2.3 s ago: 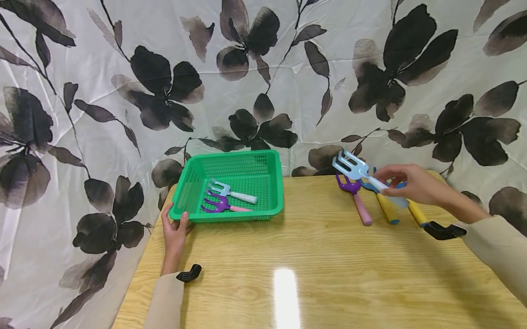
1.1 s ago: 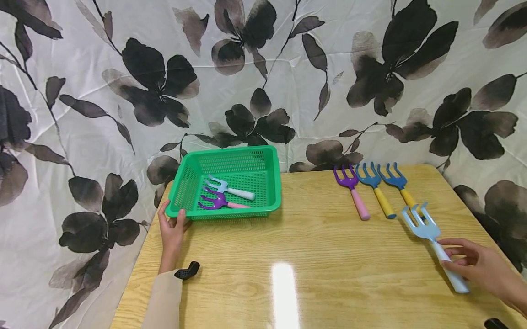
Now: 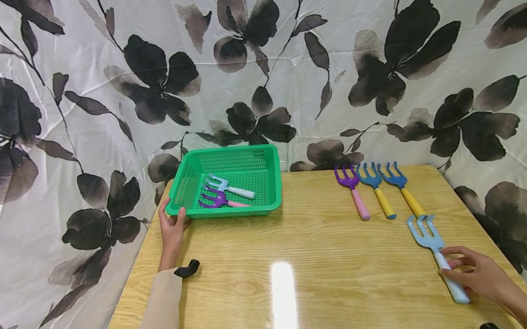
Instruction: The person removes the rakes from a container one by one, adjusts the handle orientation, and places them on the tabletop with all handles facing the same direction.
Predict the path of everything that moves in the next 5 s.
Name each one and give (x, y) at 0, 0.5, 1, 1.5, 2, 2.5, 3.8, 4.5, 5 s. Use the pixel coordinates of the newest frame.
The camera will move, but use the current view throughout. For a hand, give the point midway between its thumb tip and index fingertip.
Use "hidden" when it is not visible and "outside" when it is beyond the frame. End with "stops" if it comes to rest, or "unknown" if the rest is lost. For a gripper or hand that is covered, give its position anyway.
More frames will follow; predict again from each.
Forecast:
purple hand rake with pink handle: (227, 203) (227, 203) (227, 203) (227, 203) (227, 203) (227, 203) (226, 203) (227, 201) (223, 193)

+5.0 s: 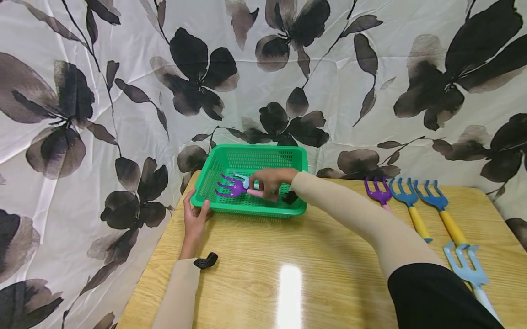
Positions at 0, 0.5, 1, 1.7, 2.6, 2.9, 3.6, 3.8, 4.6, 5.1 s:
purple hand rake with pink handle: (247, 191) (258, 172) (289, 164) (352, 172) (436, 226) (448, 252) (444, 282) (445, 286) (447, 289) (448, 290)
right hand: (264, 194) (274, 179) (305, 173) (367, 184) (449, 241) (462, 268) (455, 300) (455, 304) (460, 311) (455, 275)

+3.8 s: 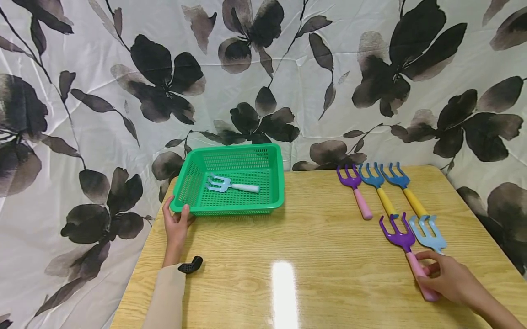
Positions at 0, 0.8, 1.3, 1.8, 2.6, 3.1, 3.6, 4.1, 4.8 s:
right hand: (420, 269) (424, 275) (416, 243) (370, 196) (288, 159) (249, 162) (236, 174) (241, 185) (242, 188)

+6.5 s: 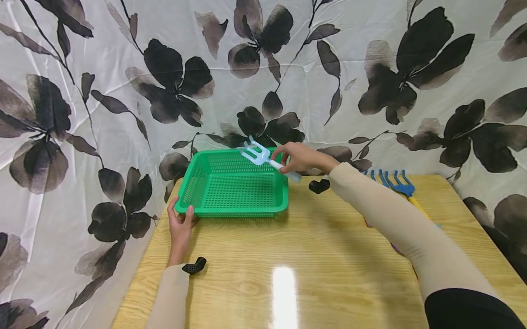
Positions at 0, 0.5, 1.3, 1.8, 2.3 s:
light blue hand rake: (272, 163) (304, 166) (362, 199) (378, 229) (387, 253)
right hand: (281, 166) (314, 170) (371, 205) (387, 235) (396, 258)

